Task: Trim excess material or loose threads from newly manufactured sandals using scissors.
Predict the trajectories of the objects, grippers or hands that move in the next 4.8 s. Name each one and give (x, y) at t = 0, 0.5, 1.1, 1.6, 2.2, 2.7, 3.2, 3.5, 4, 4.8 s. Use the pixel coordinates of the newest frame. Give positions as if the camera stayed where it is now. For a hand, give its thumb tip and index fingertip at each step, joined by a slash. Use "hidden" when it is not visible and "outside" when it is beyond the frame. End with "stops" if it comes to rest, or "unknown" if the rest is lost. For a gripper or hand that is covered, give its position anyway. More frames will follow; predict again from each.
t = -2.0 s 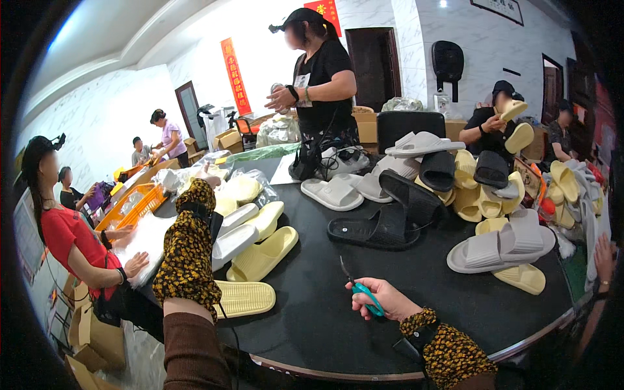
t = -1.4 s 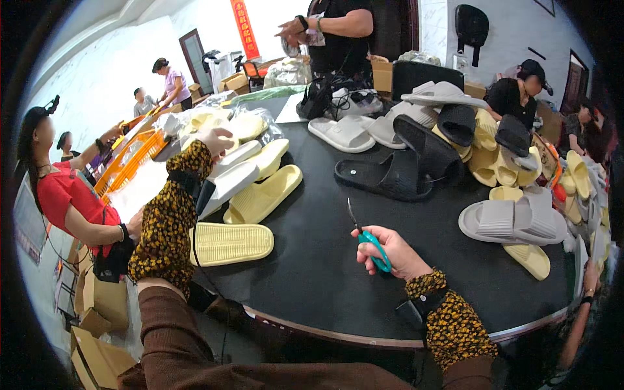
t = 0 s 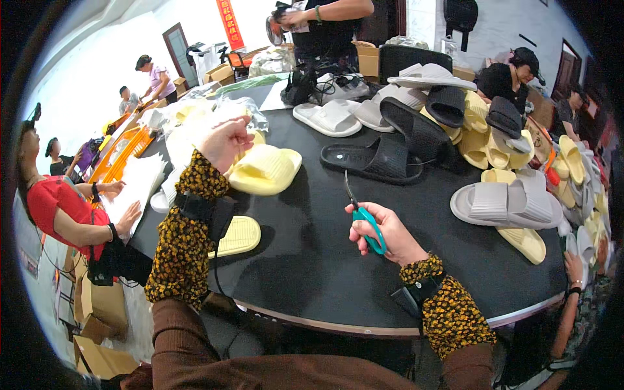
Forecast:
teal-handled scissors: (362, 215) (441, 179) (435, 223) (429, 237) (424, 243) (420, 239) (411, 243) (422, 227) (426, 215) (431, 213)
yellow slide sandal: (265, 169) (361, 150) (361, 211) stops
yellow slide sandal: (251, 143) (313, 185) (358, 225) (348, 234) (341, 234) (339, 232) (332, 238) (334, 244) (317, 274) (317, 274)
left hand: (244, 123)/(251, 119) (325, 116)/(340, 94) (382, 207)/(379, 159) (386, 224)/(381, 174) (379, 231)/(376, 179) (381, 235)/(383, 189) (358, 221)/(368, 211) (339, 242)/(354, 231) (287, 271)/(300, 258) (150, 280)/(150, 274)
right hand: (358, 223)/(352, 212) (435, 180)/(425, 162) (441, 238)/(414, 223) (433, 254)/(407, 242) (434, 260)/(400, 252) (423, 252)/(399, 248) (409, 255)/(397, 252) (421, 237)/(407, 234) (424, 215)/(411, 216) (430, 206)/(420, 206)

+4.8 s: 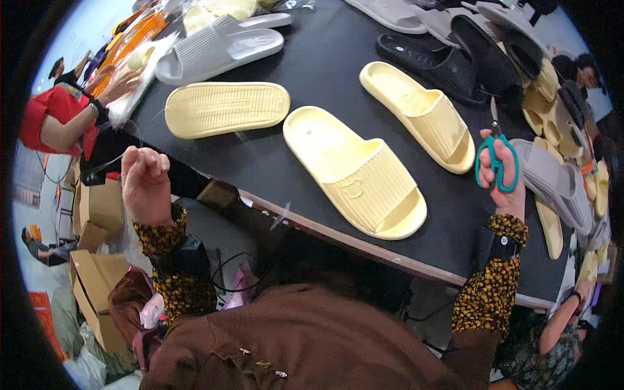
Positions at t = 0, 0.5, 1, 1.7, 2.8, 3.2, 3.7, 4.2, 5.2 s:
teal-handled scissors: (496, 146) (485, 142) (492, 143) (491, 140) (473, 143) (471, 150) (484, 146) (483, 144) (490, 143)
yellow slide sandal: (419, 117) (419, 117) (419, 117) (419, 117) (388, 34) (399, 38) (414, 47) (435, 66) (434, 67)
yellow slide sandal: (356, 174) (356, 174) (356, 174) (356, 174) (423, 90) (427, 96) (420, 109) (417, 129) (415, 130)
left hand: (136, 164)/(136, 155) (209, 224)/(208, 222) (235, 216)/(239, 209) (385, 153)/(396, 112) (420, 77)/(417, 46) (426, 88)/(418, 50) (427, 97)/(426, 60) (437, 107)/(443, 89) (438, 109)/(445, 98)
right hand: (499, 138)/(484, 134) (498, 140)/(481, 136) (493, 140)/(481, 136) (491, 140)/(478, 136) (463, 156)/(472, 134) (461, 161)/(470, 140) (471, 153)/(482, 135) (473, 153)/(490, 130) (481, 149)/(496, 129)

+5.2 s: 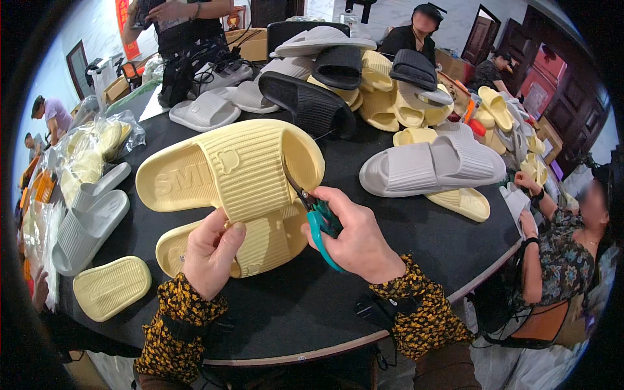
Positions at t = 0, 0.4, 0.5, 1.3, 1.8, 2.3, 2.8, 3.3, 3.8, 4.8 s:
teal-handled scissors: (316, 213) (331, 198) (328, 199) (353, 185) (370, 178) (412, 161) (393, 168) (365, 175) (335, 189) (357, 164)
yellow slide sandal: (232, 169) (222, 162) (221, 162) (250, 174) (271, 177) (304, 162) (309, 203) (291, 215) (272, 225) (290, 188)
yellow slide sandal: (246, 244) (241, 234) (240, 233) (245, 245) (243, 245) (220, 253) (233, 261) (236, 254) (237, 257) (266, 234)
left hand: (240, 223)/(247, 202) (225, 216)/(231, 196) (222, 216)/(229, 194) (241, 222)/(248, 202) (258, 244)/(256, 207) (235, 274)/(244, 259) (222, 288)/(235, 281) (208, 297)/(192, 230) (205, 297)/(193, 233) (215, 254)/(214, 220)
right hand: (308, 226)/(315, 193) (315, 211)/(331, 180) (314, 213)/(329, 180) (332, 192)/(342, 167) (352, 182)/(361, 158) (399, 160)/(401, 139) (381, 176)/(380, 153) (357, 187)/(353, 169) (326, 206)/(320, 187) (347, 163)/(357, 157)

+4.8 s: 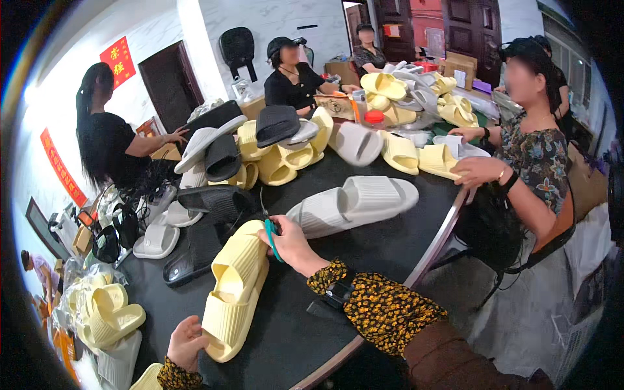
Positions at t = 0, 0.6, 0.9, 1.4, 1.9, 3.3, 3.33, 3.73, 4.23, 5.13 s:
teal-handled scissors: (269, 226) (268, 222) (264, 230) (265, 246) (270, 245) (267, 250) (267, 249) (263, 246) (269, 235) (272, 241)
yellow slide sandal: (240, 268) (220, 261) (199, 209) (304, 161) (306, 176) stops
yellow slide sandal: (234, 310) (221, 310) (202, 266) (325, 164) (279, 203) stops
light gray slide sandal: (119, 359) (119, 359) (119, 359) (119, 359) (119, 359) (129, 332) (130, 327) (145, 292) (184, 302) (226, 300)
light gray slide sandal: hidden hidden hidden hidden hidden (110, 347) (110, 346) (129, 325) (154, 327) (166, 331)
yellow slide sandal: (148, 378) (148, 378) (148, 378) (148, 378) (148, 378) (182, 352) (182, 348) (199, 322) (194, 330) (184, 348)
yellow slide sandal: hidden hidden hidden hidden hidden hidden hidden hidden (248, 325) (274, 335)
left hand: (208, 340)/(197, 317) (197, 345)/(203, 314) (181, 306)/(189, 284) (267, 212)/(259, 195) (254, 316)/(250, 296) (128, 360)/(126, 348) (129, 357)/(126, 343) (143, 332)/(145, 316) (177, 330)/(185, 315) (201, 373)/(196, 367)
right hand: (259, 231)/(269, 219) (256, 223)/(261, 217) (254, 229)/(257, 229) (254, 243)/(255, 240) (258, 245)/(261, 243) (255, 253)/(258, 250) (255, 253)/(258, 250) (253, 250)/(254, 246) (256, 234)/(257, 231) (259, 241)/(262, 239)

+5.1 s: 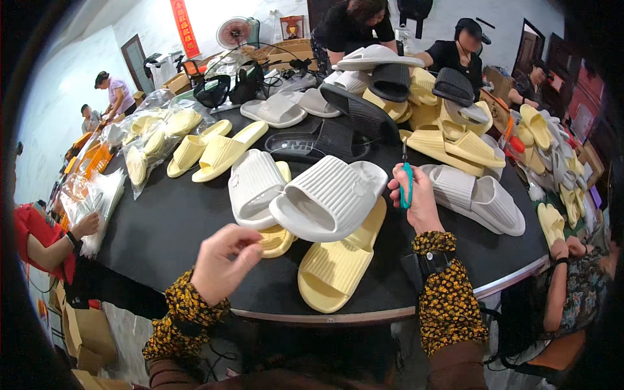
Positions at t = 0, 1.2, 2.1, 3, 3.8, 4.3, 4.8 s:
teal-handled scissors: (406, 175) (401, 176) (400, 177) (363, 178) (445, 132) (459, 146) (447, 151)
light gray slide sandal: (330, 197) (330, 200) (325, 209) (327, 210) (377, 152) (401, 161) (408, 182)
light gray slide sandal: (255, 187) (251, 189) (241, 163) (271, 196) (287, 155) (337, 172) (337, 159)
yellow slide sandal: (275, 219) (275, 219) (275, 219) (275, 219) (238, 199) (235, 207) (235, 207)
left hand: (258, 248)/(257, 240) (231, 210)/(219, 177) (206, 196)/(208, 160) (239, 229)/(230, 196) (212, 220)/(197, 181) (179, 217)/(170, 194) outside
right hand: (397, 168)/(396, 169) (392, 169)/(391, 167) (390, 170)/(390, 168) (353, 187)/(362, 164) (425, 132)/(438, 117) (448, 138)/(462, 130) (432, 144)/(447, 134)

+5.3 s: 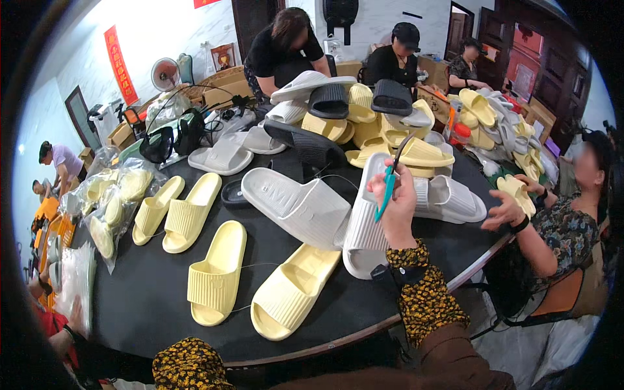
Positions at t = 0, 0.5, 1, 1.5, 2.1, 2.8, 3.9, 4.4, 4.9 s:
teal-handled scissors: (391, 177) (392, 179) (327, 208) (310, 238) (314, 234) (314, 234) (315, 263) (312, 276) (320, 276)
yellow slide sandal: (216, 273) (216, 273) (216, 273) (216, 273) (216, 273) (216, 273) (216, 273) (216, 273) (240, 290)
right hand: (374, 180)/(385, 162) (375, 181)/(387, 163) (310, 222)/(313, 191) (300, 254)/(294, 232) (305, 243)/(300, 227) (305, 245)/(301, 227) (304, 276)/(298, 263) (302, 292)/(296, 277) (314, 292)/(302, 275)

